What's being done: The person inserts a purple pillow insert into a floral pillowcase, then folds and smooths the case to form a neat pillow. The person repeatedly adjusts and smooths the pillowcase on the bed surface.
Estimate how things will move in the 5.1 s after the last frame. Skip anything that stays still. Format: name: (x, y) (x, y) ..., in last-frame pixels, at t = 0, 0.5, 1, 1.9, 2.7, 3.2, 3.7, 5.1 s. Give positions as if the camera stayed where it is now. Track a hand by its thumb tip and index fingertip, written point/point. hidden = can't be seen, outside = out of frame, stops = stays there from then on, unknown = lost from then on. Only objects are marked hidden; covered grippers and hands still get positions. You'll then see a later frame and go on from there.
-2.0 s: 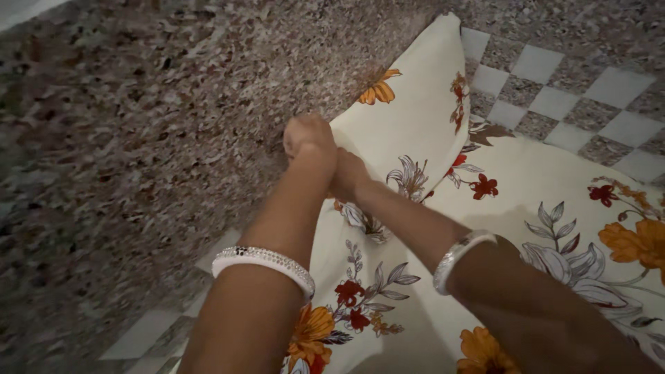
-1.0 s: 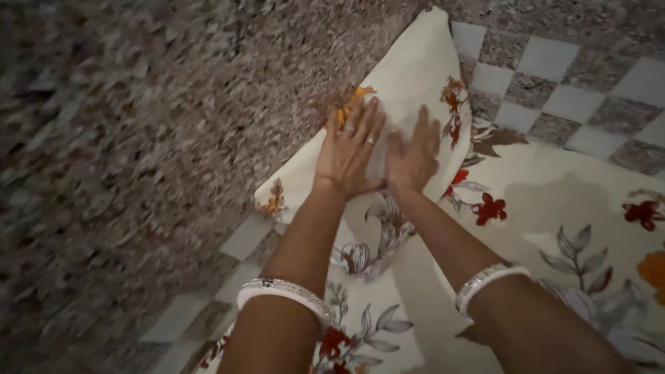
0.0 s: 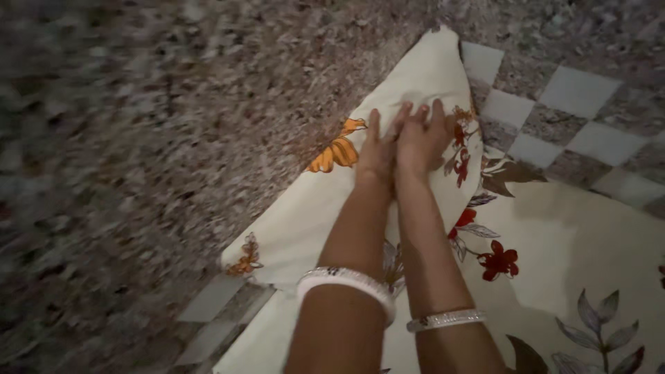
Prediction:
cream floral pillow: (374, 192) (383, 189) (355, 212) (492, 62) stops
cream floral bedsheet: (530, 301) (530, 301) (530, 301) (530, 301) (495, 309) (484, 300) (467, 301) (472, 312)
left hand: (405, 167)/(424, 121) (344, 241)/(332, 186) (250, 274)/(260, 236) (345, 159)/(372, 103) (379, 197)/(380, 195) (383, 207)/(372, 205) (381, 207)/(366, 191) (397, 225)/(385, 211)
right hand: (419, 107)/(433, 100) (338, 140)/(352, 128) (305, 196)/(311, 194) (522, 81)/(524, 74) (407, 187)/(379, 171) (400, 190)/(394, 187) (395, 187)/(385, 181) (391, 207)/(391, 196)

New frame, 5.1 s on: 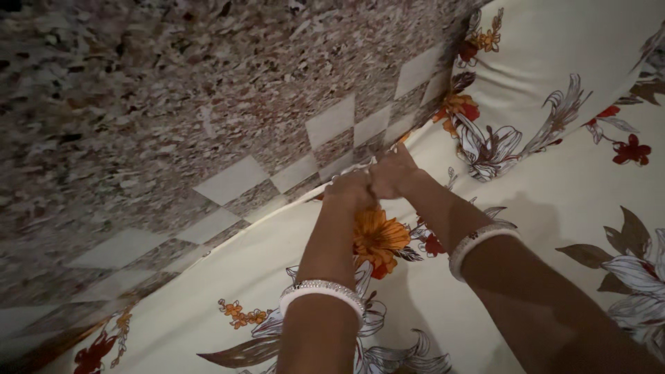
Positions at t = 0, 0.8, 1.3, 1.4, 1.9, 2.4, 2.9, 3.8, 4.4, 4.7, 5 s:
cream floral bedsheet: (416, 306) (411, 302) (444, 305) (441, 300) (428, 287) (407, 307) (379, 336) (359, 317) (313, 359) (301, 362) (296, 372)
left hand: (373, 206)/(367, 187) (370, 196)/(349, 170) (402, 169)/(402, 134) (415, 169)/(415, 134) (413, 167)/(407, 135) (341, 208)/(327, 193) (281, 232)/(262, 227) (285, 236)/(279, 230) (224, 250)/(228, 245) (227, 259)/(228, 252) (232, 283)/(225, 255)
right hand: (374, 186)/(379, 173) (366, 176)/(369, 172) (419, 145)/(417, 124) (425, 147)/(427, 125) (413, 141)/(420, 134) (373, 183)/(361, 164) (305, 225)/(283, 204) (298, 228)/(300, 221) (259, 239)/(244, 234) (260, 257)/(250, 241) (260, 266)/(242, 244)

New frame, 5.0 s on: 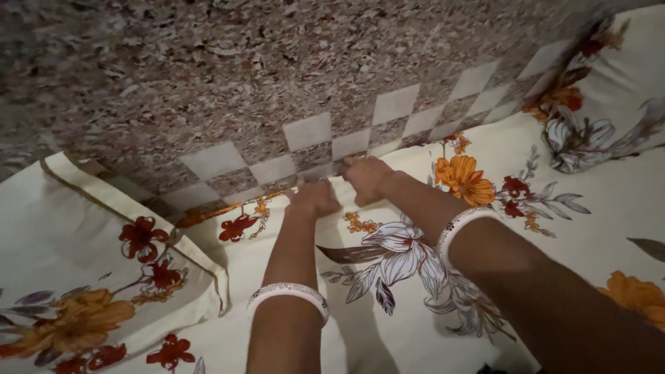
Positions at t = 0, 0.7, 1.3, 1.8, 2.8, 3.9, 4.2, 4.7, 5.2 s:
cream floral bedsheet: (384, 286) (395, 285) (386, 288) (387, 287) (388, 286) (395, 289) (390, 286) (399, 286) (398, 285)
left hand: (335, 208)/(327, 188) (331, 207)/(325, 189) (330, 203)/(325, 191) (331, 211)/(326, 188) (326, 196)/(322, 182) (337, 200)/(326, 195) stops
right hand: (363, 198)/(348, 179) (368, 203)/(348, 179) (343, 178)/(349, 179) (347, 192)/(346, 179) (333, 180)/(340, 165) (347, 190)/(342, 177) stops

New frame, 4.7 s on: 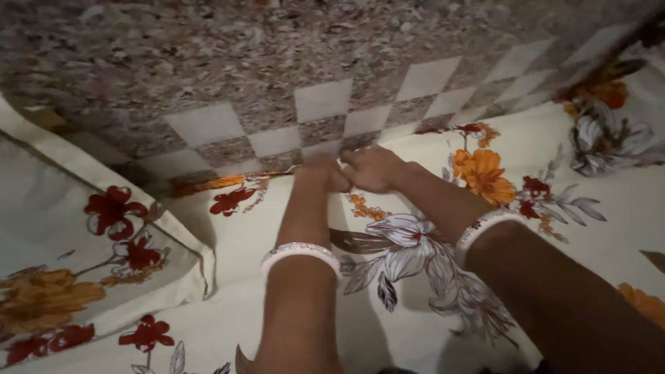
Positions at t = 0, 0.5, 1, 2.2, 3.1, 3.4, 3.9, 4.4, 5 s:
cream floral bedsheet: (395, 275) (395, 275) (386, 272) (392, 277) (392, 277) (392, 277) (392, 277) (392, 277) (354, 291)
left hand: (345, 186)/(330, 169) (344, 188)/(328, 167) (335, 176)/(324, 164) (377, 153)/(370, 148) (430, 185)/(430, 135) (431, 190)/(428, 139) (431, 195)/(430, 137) (270, 180)/(270, 172) (217, 189)/(216, 191)
right hand: (347, 172)/(347, 159) (351, 172)/(349, 156) (340, 164)/(349, 168) (396, 156)/(399, 131) (444, 139)/(471, 110) (435, 139)/(475, 115) (439, 139)/(471, 110) (316, 164)/(306, 156) (235, 199)/(243, 202)

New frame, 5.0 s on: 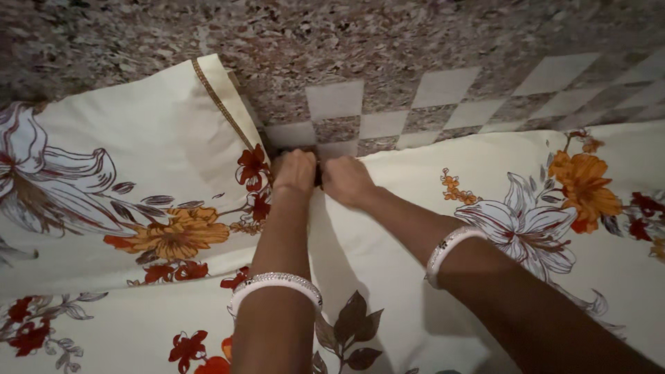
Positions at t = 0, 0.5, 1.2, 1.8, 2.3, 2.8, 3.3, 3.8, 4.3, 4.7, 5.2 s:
left hand: (306, 167)/(304, 169) (308, 174)/(308, 171) (310, 163)/(302, 157) (308, 173)/(309, 170) (308, 175)/(310, 175) (305, 169)/(305, 164) (302, 170)/(293, 166) (301, 167)/(291, 171) (305, 164)/(297, 164) (317, 177)/(309, 172) (352, 204)/(340, 172)
right hand: (326, 177)/(332, 180) (323, 184)/(329, 174) (326, 175)/(325, 159) (315, 192)/(321, 178) (309, 201)/(321, 188) (304, 195)/(316, 180) (303, 199)/(310, 182) (304, 201)/(317, 186) (303, 203)/(314, 192) (313, 196)/(325, 186) (358, 205)/(353, 165)

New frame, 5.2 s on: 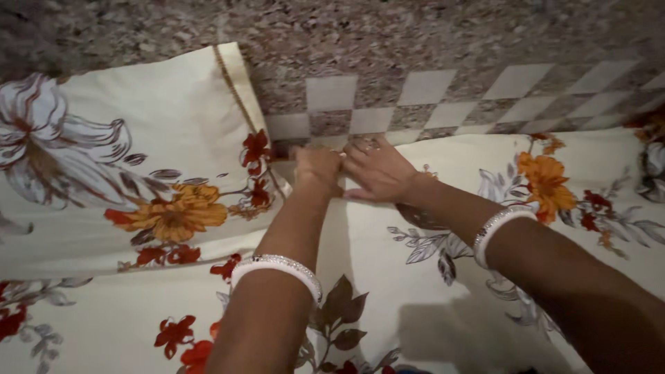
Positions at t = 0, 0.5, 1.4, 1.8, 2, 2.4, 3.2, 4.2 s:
cream floral pillow with brown trim: (109, 171) (109, 171) (74, 179) (79, 174) (64, 166) (69, 167) (59, 169) (111, 164)
cream floral bedsheet: (405, 275) (410, 261) (374, 302) stops
left hand: (341, 197)/(330, 168) (354, 185)/(340, 160) (285, 186)/(283, 172) (283, 184)/(278, 175) (274, 170)/(269, 164) (284, 187)/(283, 175) (201, 57)/(183, 42) (339, 157)/(353, 132)
right hand: (347, 196)/(343, 160) (359, 186)/(352, 155) (300, 219)/(305, 191) (285, 232)/(298, 195) (287, 214)/(294, 197) (289, 205)/(293, 190) (245, 183)/(264, 154) (350, 176)/(357, 145)

